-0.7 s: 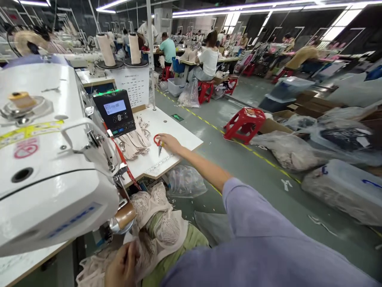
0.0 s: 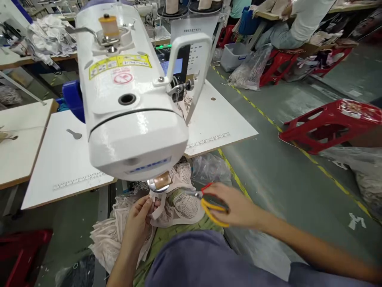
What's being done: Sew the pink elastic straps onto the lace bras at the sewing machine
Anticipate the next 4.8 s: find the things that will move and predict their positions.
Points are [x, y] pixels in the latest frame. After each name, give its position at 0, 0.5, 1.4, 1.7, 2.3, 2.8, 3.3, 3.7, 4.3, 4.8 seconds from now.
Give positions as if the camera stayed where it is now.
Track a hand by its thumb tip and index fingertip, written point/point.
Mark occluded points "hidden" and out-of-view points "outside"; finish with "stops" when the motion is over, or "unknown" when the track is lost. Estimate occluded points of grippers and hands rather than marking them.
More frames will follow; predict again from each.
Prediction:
pale pink lace bra with straps: [178, 207] [163, 214] [160, 215] [167, 208] [177, 207] [183, 209] [177, 184] [178, 183] [178, 184] [172, 183]
red and yellow handled scissors: [209, 203] [179, 209] [179, 213] [197, 204] [205, 130] stops
left hand: [153, 198]/[156, 199] [154, 203]/[157, 206] [154, 200]/[155, 211] [148, 201]/[148, 199] [152, 199]/[152, 203] [164, 190]/[169, 203] [160, 186]/[158, 179] [159, 187]/[157, 177] [158, 188]/[156, 178] [154, 188]/[153, 180]
right hand: [213, 203]/[204, 189] [182, 216]/[174, 203] [179, 221]/[172, 203] [196, 206]/[189, 196] [185, 189]/[180, 182] [173, 175]/[173, 175] [161, 157]/[163, 156] [161, 157]/[165, 157] [160, 158]/[160, 156] [160, 156]/[159, 156]

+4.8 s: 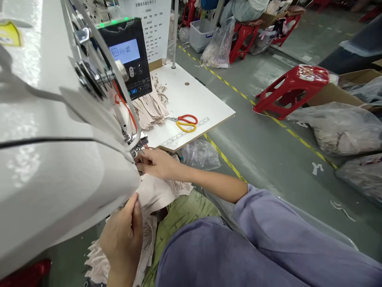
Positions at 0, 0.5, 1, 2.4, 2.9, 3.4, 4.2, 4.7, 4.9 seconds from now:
pale pink lace bra with straps: [156, 192] [160, 190] [160, 192] [190, 230] [165, 214] [186, 215] [172, 223] [175, 233] [178, 224]
right hand: [136, 166]/[136, 166] [140, 163]/[140, 164] [142, 166]/[142, 164] [188, 200]/[178, 200] [189, 203]/[199, 201] [163, 119]/[163, 118] [173, 178]/[170, 180] [161, 222]/[154, 225] [158, 211]/[152, 211]

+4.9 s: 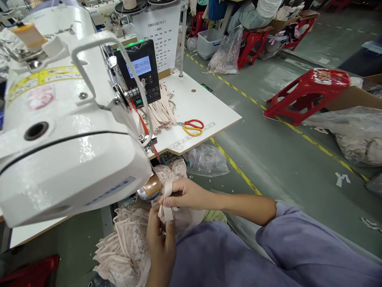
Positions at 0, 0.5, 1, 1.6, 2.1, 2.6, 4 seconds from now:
pale pink lace bra with straps: [182, 219] [169, 213] [170, 216] [170, 211] [169, 211] [168, 208] [170, 190]
left hand: [168, 216]/[166, 208] [150, 200]/[152, 191] [155, 200]/[158, 193] [153, 191]/[154, 187] [152, 189]/[153, 185] [150, 191]/[152, 188] [161, 201]/[149, 186]
right hand: [164, 205]/[159, 205] [158, 171]/[162, 173] [146, 165]/[151, 164] [146, 166]/[149, 165] unknown

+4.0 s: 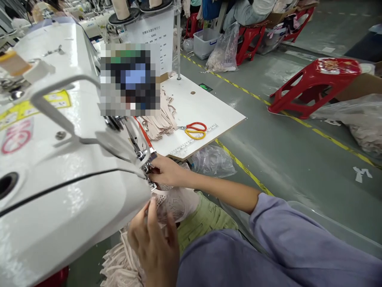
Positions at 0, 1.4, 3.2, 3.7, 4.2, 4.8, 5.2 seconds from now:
pale pink lace bra with straps: [174, 203] [176, 204] [193, 226] [180, 224] [179, 209] [165, 234] [167, 222]
left hand: [166, 215]/[152, 201] [159, 212]/[138, 199] [157, 224]/[163, 217] unknown
right hand: [148, 176]/[148, 175] [151, 171]/[152, 166] [177, 215]/[172, 212] [189, 216]/[190, 216] [192, 191]/[192, 187] [162, 235]/[163, 232] [163, 199]/[164, 201]

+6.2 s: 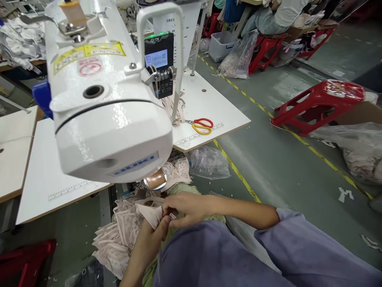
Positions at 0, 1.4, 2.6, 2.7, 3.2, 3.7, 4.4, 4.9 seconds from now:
pale pink lace bra with straps: [153, 214] [151, 205] [154, 202] [156, 202] [157, 201] [154, 198] [142, 204] [136, 191]
left hand: [168, 214]/[166, 224] [163, 205]/[159, 196] [166, 204]/[164, 198] [169, 205]/[167, 195] [171, 203]/[166, 204] [168, 195]/[165, 197] [129, 247]/[120, 202] [154, 197]/[156, 186]
right hand: [172, 226]/[165, 216] [165, 202]/[164, 203] [177, 198]/[170, 194] [178, 200]/[173, 195] [174, 203]/[172, 199] [171, 200]/[169, 198] [165, 202]/[160, 200] [160, 180]/[168, 178]

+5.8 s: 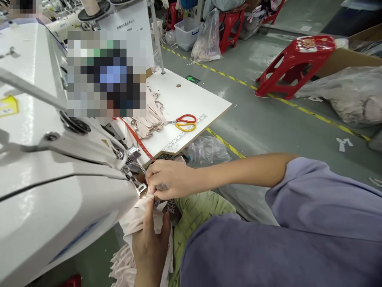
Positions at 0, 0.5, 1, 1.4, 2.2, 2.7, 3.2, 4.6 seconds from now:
pale pink lace bra with straps: [137, 217] [135, 223] [133, 221] [141, 222] [153, 207] [143, 215] [141, 215] [167, 227]
left hand: [162, 213]/[149, 197] [159, 219]/[150, 201] [155, 218]/[151, 200] [156, 212]/[143, 198] [157, 209]/[143, 195] [157, 210]/[142, 194] [158, 214]/[132, 201] [161, 221]/[168, 230]
right hand: [155, 190]/[152, 194] [160, 196]/[152, 202] [153, 186]/[145, 175] [136, 178]/[130, 172] [135, 177]/[132, 170] [137, 176]/[128, 167] [142, 175]/[140, 166] [168, 220]/[162, 210]

